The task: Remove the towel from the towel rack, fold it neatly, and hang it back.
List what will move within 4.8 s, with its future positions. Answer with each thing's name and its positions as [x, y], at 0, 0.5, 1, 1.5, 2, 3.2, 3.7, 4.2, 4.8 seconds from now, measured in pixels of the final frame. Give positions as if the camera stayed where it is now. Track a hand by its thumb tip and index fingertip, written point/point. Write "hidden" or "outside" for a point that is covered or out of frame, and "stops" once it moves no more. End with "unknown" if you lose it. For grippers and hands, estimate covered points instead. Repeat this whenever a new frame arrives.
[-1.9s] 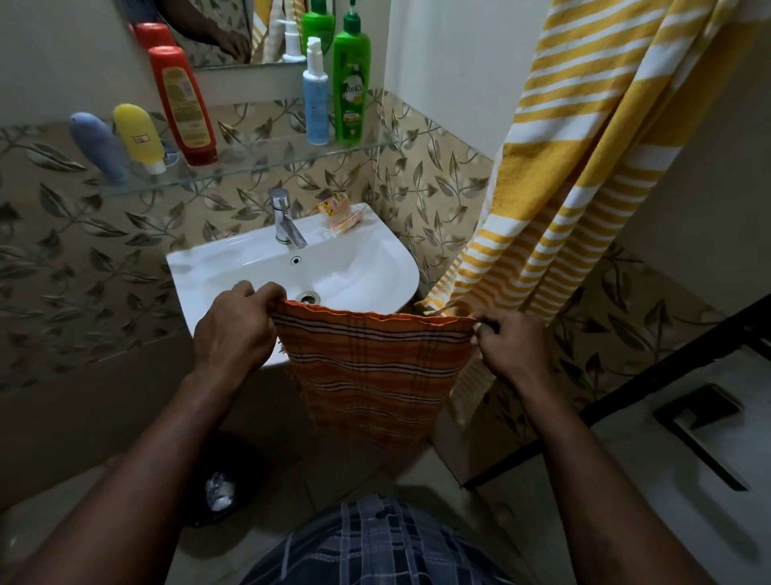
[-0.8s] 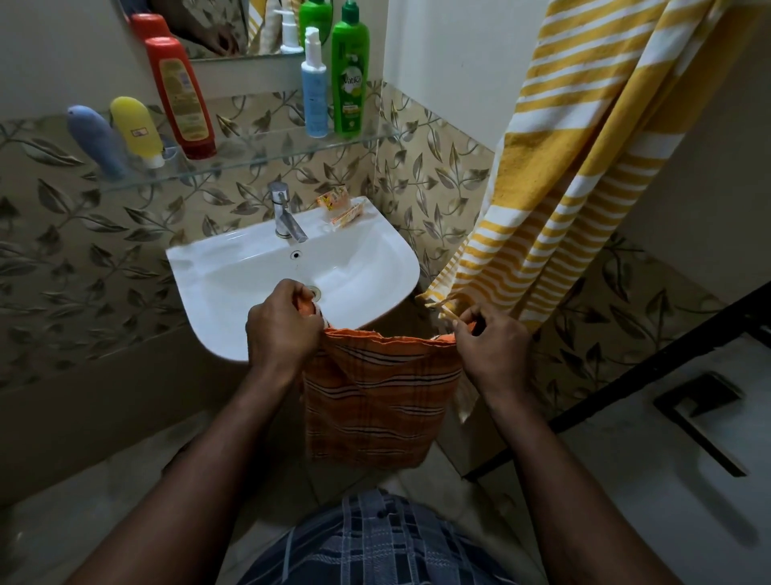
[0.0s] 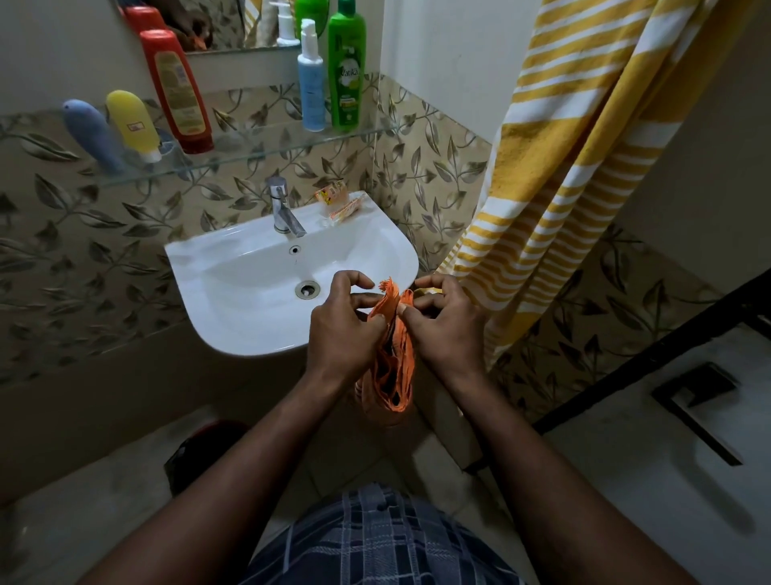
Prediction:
orange striped towel: [390, 364] [381, 386] [387, 375] [375, 369] [376, 361] [411, 377] [412, 365] [399, 373] [401, 370]
left hand: [379, 313]/[368, 286] [381, 317]/[390, 297] [379, 326]/[396, 293] [348, 297]/[367, 274] [353, 299]/[377, 282] [399, 327]/[397, 309] [389, 310]/[396, 302] [414, 305]/[411, 301] [404, 291]/[400, 294]
right hand: [402, 305]/[418, 284] [396, 311]/[414, 297] [397, 310]/[413, 301] [417, 308]/[432, 299] [412, 307]/[426, 295] [408, 321]/[402, 308] [423, 299]/[418, 308] [428, 301]/[419, 306] [419, 293]/[408, 306]

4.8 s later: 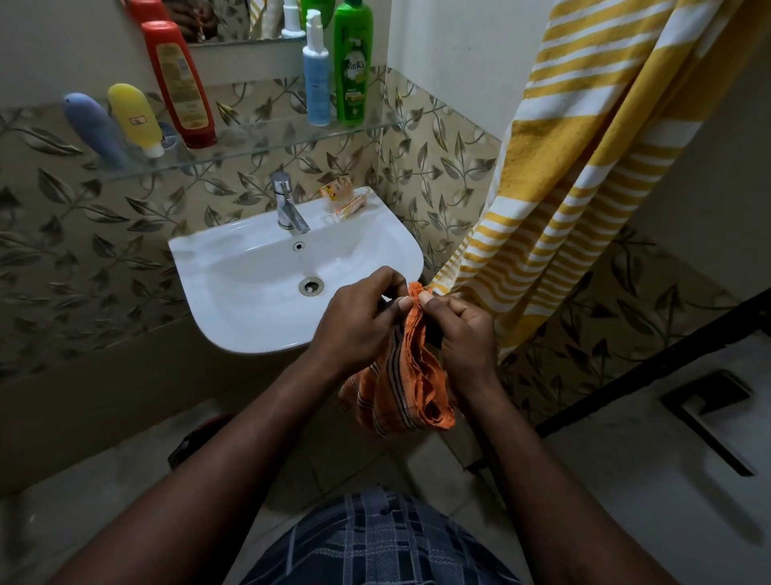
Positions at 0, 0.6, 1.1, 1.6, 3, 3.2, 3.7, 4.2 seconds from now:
orange striped towel: [404, 374] [396, 374] [389, 368] [379, 355] [382, 366] [383, 369] [376, 374] [380, 368]
left hand: [409, 294]/[403, 296] [399, 295]/[396, 297] [408, 296]/[398, 294] [386, 269]/[385, 269] [390, 279]/[402, 283] [393, 302]/[403, 285] [373, 317]/[400, 287] [371, 336]/[384, 283]
right hand: [423, 296]/[412, 309] [406, 309]/[405, 310] [415, 310]/[397, 294] [409, 301]/[400, 284] [413, 300]/[406, 291] [416, 300]/[409, 292] [403, 300]/[421, 258] [407, 298]/[406, 288]

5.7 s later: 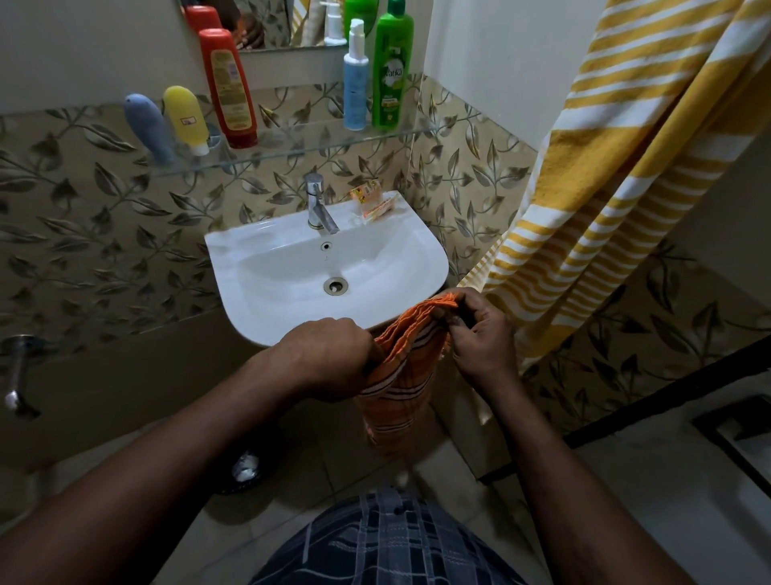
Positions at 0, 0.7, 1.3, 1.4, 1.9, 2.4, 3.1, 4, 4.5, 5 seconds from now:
orange striped towel: [401, 372] [403, 372] [406, 383] [414, 380] [409, 368] [409, 364] [406, 370] [405, 341] [411, 321] [407, 293]
left hand: [360, 366]/[375, 369] [352, 334]/[360, 334] [394, 381]/[394, 372] [395, 390]/[391, 385] [370, 325]/[363, 332] [360, 338]/[357, 341] [365, 323]/[365, 314] [402, 264]/[377, 283] [374, 224]/[380, 212] [363, 173]/[350, 178]
right hand: [437, 309]/[436, 301] [451, 322]/[446, 309] [453, 315]/[448, 301] [452, 315]/[446, 301] [458, 314]/[450, 297] [456, 314]/[447, 295] [469, 304]/[465, 288] [497, 254]/[500, 245] [488, 220]/[500, 221] [497, 190]/[501, 200]

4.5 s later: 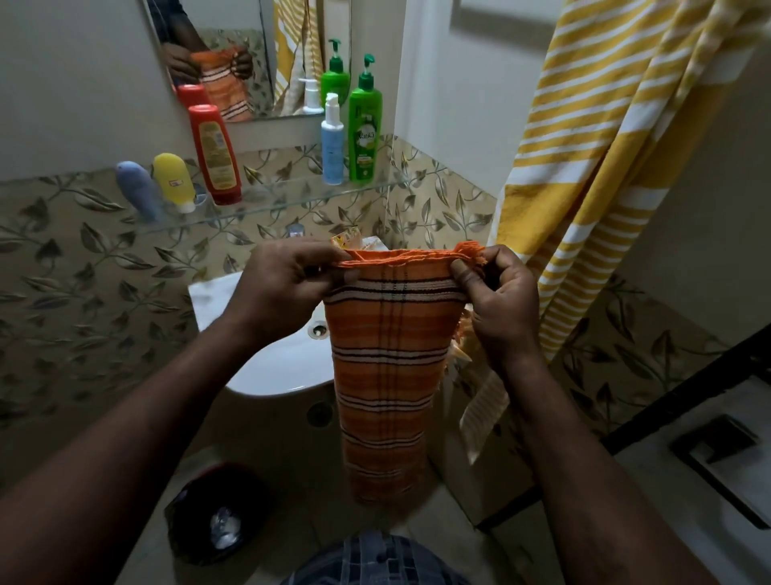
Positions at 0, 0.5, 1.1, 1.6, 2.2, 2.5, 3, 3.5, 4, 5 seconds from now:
orange striped towel: [388, 362] [383, 336] [387, 355] [399, 344] [402, 346] [402, 344] [406, 331] [375, 359] [412, 352] [384, 366]
left hand: [349, 272]/[355, 262] [337, 229]/[326, 234] [326, 223]/[326, 214] [376, 251]/[368, 242] [402, 245]/[395, 227] [408, 246]/[408, 230] [411, 235]/[399, 223] [409, 256]/[414, 244] [360, 263]/[352, 263] [396, 248]/[407, 244]
right hand: [454, 265]/[464, 265] [459, 239]/[463, 247] [456, 226]/[458, 224] [444, 230]/[443, 221] [450, 229]/[452, 212] [454, 233]/[455, 216] [481, 232]/[463, 202] [417, 264]/[414, 243] [439, 253]/[451, 245] [424, 231]/[448, 191]

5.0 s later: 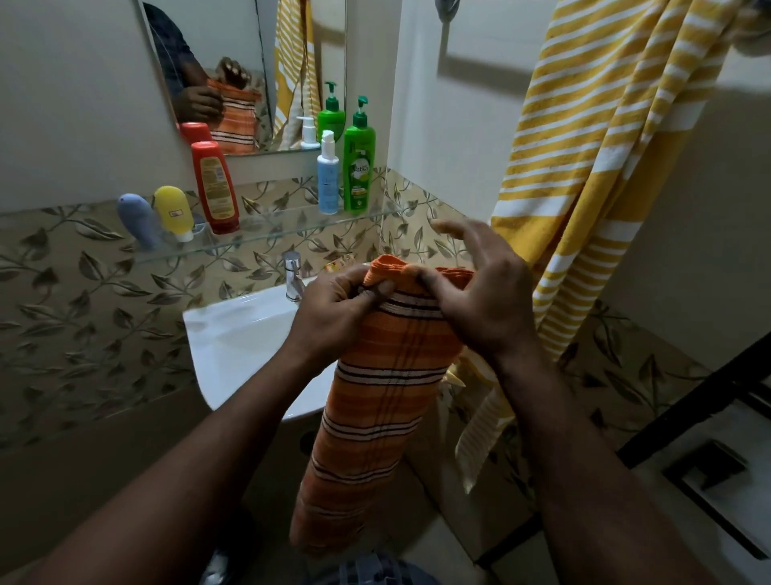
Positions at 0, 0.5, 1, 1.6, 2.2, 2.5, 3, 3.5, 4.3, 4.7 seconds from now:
orange striped towel: [375, 396] [380, 405] [400, 379] [383, 405] [384, 424] [386, 408] [351, 463] [372, 428] [311, 475] [328, 439]
left hand: [386, 280]/[396, 276] [386, 306]/[387, 317] [382, 310]/[387, 326] [384, 299]/[379, 323] [383, 334]/[370, 360] [357, 354]/[348, 385] [371, 342]/[368, 372] [347, 383]/[339, 411] [366, 350]/[359, 383] [296, 408]/[297, 407]
right hand: [411, 264]/[434, 226] [373, 264]/[390, 277] [409, 206]/[426, 223] [415, 227]/[432, 249] [370, 267]/[417, 304] [419, 242]/[471, 278] [340, 316]/[347, 356] [403, 264]/[427, 317] [356, 321]/[362, 384] [397, 327]/[417, 381]

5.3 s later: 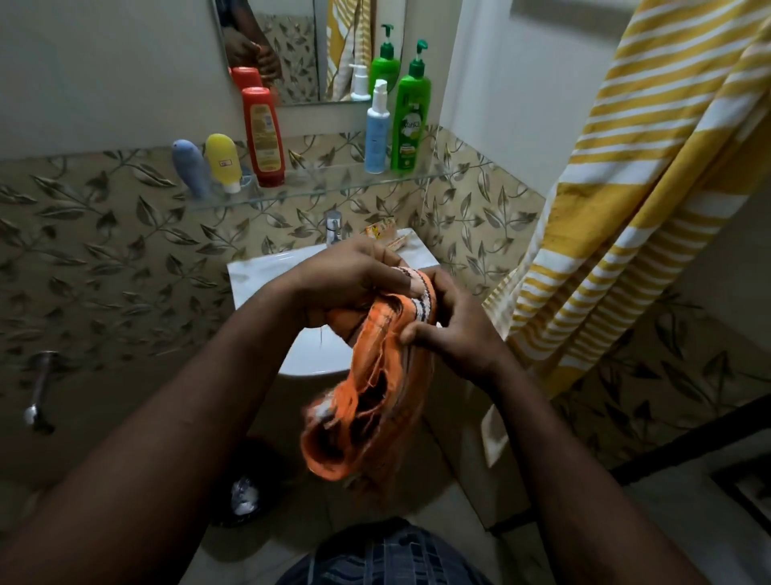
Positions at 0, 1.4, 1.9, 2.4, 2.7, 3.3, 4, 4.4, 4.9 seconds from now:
orange striped towel: [379, 380] [398, 314] [403, 331] [407, 326] [403, 324] [414, 317] [409, 347] [404, 337] [405, 327]
left hand: [410, 288]/[410, 294] [421, 250]/[399, 214] [401, 226]/[371, 199] [406, 232]/[395, 210] [397, 236]/[389, 210] [387, 243]/[410, 235] [440, 251]/[432, 206] [427, 237]/[413, 206] [421, 224]/[409, 206]
right hand: [394, 322]/[401, 283] [360, 343]/[439, 274] [459, 300]/[459, 278] [446, 274]/[447, 251] [463, 251]/[469, 252] [476, 238]/[491, 246] [451, 245]/[456, 245] [457, 254]/[453, 244] [426, 266]/[449, 226]

